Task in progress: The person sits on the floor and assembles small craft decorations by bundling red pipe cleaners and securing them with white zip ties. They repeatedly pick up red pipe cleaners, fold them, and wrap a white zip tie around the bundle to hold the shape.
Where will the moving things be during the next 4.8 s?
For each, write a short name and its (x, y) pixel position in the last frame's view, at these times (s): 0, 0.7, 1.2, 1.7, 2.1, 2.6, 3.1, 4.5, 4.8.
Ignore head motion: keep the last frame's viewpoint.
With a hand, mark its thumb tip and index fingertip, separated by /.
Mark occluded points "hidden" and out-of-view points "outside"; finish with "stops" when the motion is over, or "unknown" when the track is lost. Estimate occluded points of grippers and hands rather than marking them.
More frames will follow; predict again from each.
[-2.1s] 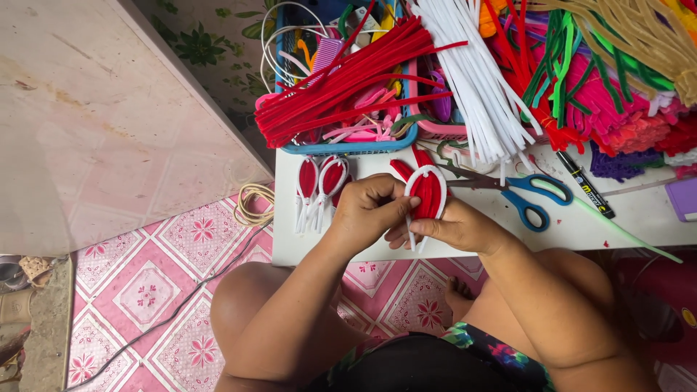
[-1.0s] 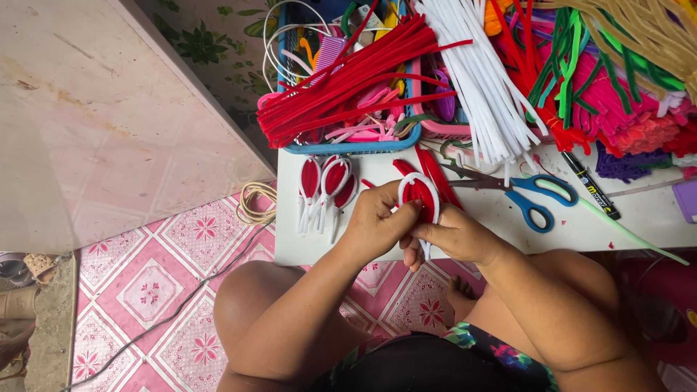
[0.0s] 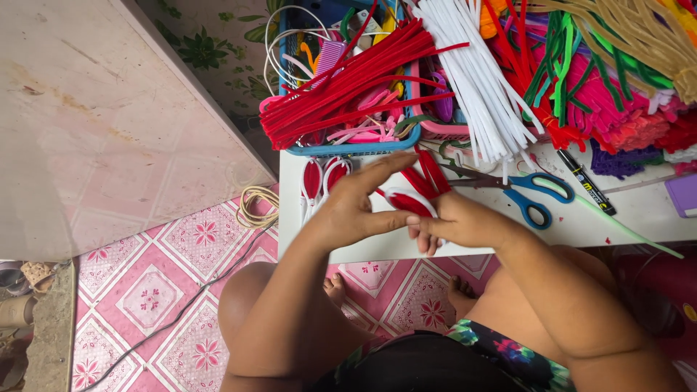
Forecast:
red and white pipe cleaner petal: (409, 204) (401, 247) (397, 252) (395, 243) (393, 244) (397, 233) (405, 234) (426, 222) (417, 194)
left hand: (414, 223)/(415, 162) (428, 245)/(436, 240) (434, 246)/(438, 250) (413, 226)/(416, 233) (412, 227)/(418, 231) (420, 214)/(426, 218) (417, 218)/(414, 226) (424, 226)/(419, 227) (416, 197)/(413, 215)
right hand: (408, 219)/(414, 239) (427, 224)/(408, 213) (424, 228)/(417, 221) (422, 216)/(425, 218) (418, 219)/(427, 222) (423, 209)/(419, 202) (412, 218)/(418, 212) (427, 204)/(439, 202) (430, 194)/(432, 195)

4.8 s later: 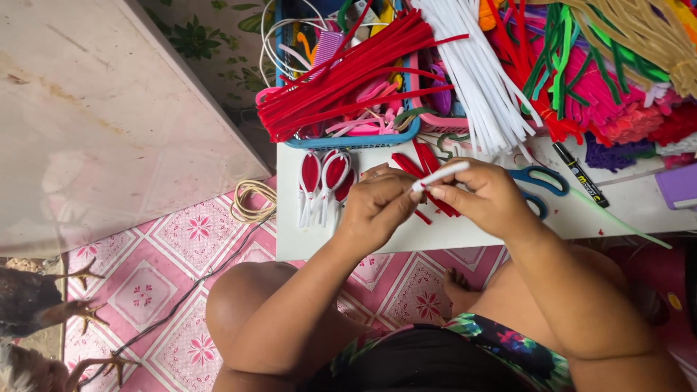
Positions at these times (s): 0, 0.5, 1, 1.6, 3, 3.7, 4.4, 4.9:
red and white pipe cleaner petal: (419, 187) (402, 224) (409, 203) (416, 180) (407, 220) (396, 170) (397, 168) (309, 172)
left hand: (419, 191)/(416, 208) (422, 208)/(421, 222) (415, 202)/(412, 206) (427, 194)/(428, 190) (419, 216)/(418, 213) (385, 167)/(391, 166) (402, 188)/(394, 196) (302, 181)/(299, 182)
right hand: (433, 187)/(434, 189) (423, 189)/(424, 187) (428, 209)/(428, 205) (434, 174)/(436, 169) (426, 197)/(414, 196) (411, 190)/(403, 193) (403, 199)/(407, 203) (422, 187)/(415, 187)

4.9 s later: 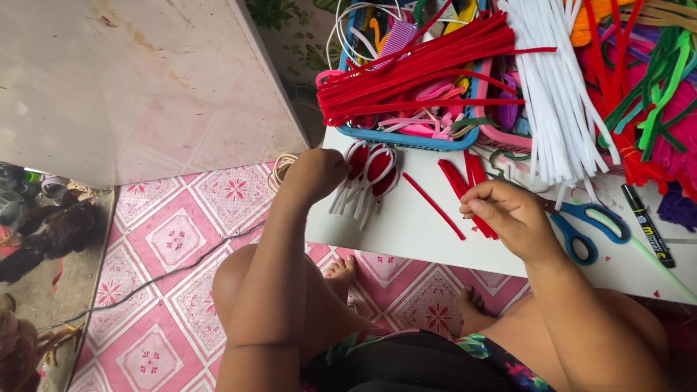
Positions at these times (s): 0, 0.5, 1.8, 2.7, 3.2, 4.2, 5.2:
long red pipe cleaner: hidden hidden hidden hidden hidden (519, 136) (507, 149)
left hand: (347, 169)/(343, 168) (368, 170)/(342, 188) (431, 78)/(434, 61) (449, 85)/(450, 62) (467, 70)/(466, 66) (403, 129)/(405, 129) (387, 147)/(393, 140)
right hand: (472, 202)/(463, 200) (570, 142)/(572, 127) (579, 134)/(585, 121) (584, 143)/(585, 132) (584, 138)/(587, 124) (640, 155)/(630, 137) (636, 160)/(618, 146)

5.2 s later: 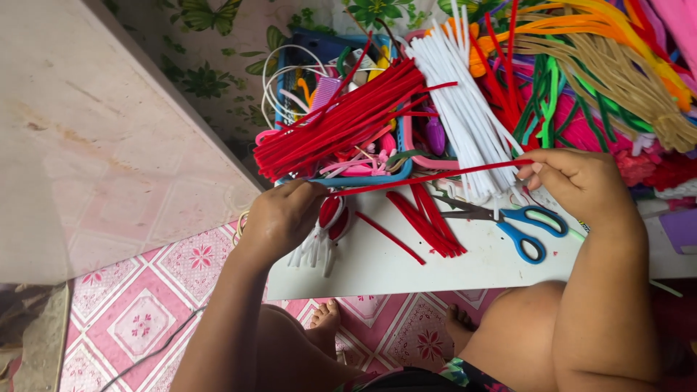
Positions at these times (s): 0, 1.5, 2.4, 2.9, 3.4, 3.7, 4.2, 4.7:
long red pipe cleaner: (430, 177) (420, 122) (365, 183) (351, 182) (381, 229) (377, 234) (375, 220) (370, 223)
left hand: (321, 197)/(325, 190) (299, 178)/(303, 156) (412, 222)/(410, 208) (412, 217)/(408, 218) (378, 230)/(379, 217) (337, 217)/(345, 203) (368, 210)/(373, 208) (367, 215)/(373, 207)
right hand: (541, 167)/(524, 157) (525, 156)/(532, 133) (416, 231)/(416, 226) (417, 226)/(415, 240) (433, 255)/(431, 275) (431, 264)/(430, 280) (433, 246)/(430, 258) (424, 225)/(427, 217)

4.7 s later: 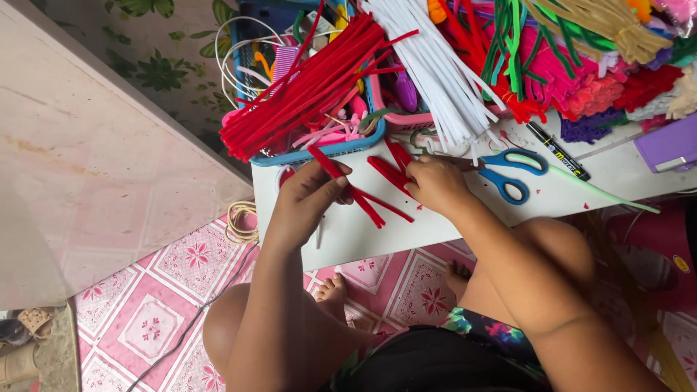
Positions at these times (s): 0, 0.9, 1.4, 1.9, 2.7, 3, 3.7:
long red pipe cleaner: (347, 187) (372, 190) (334, 177) (379, 197) (384, 182) stops
short red pipe cleaner piece: (384, 205) (384, 205) (371, 193) (372, 197) (317, 190) (300, 191) (330, 199)
short red pipe cleaner piece: (394, 179) (394, 179) (386, 175) (391, 182) (383, 180) (380, 178) (384, 182)
left hand: (343, 180)/(349, 172) (368, 182)/(372, 178) (329, 165)/(333, 158) (376, 188)/(376, 188) (385, 176)/(383, 176) stops
right hand: (407, 186)/(409, 178) (427, 175)/(425, 169) (387, 200)/(386, 191) (409, 194)/(410, 189) (404, 188)/(401, 181) stops

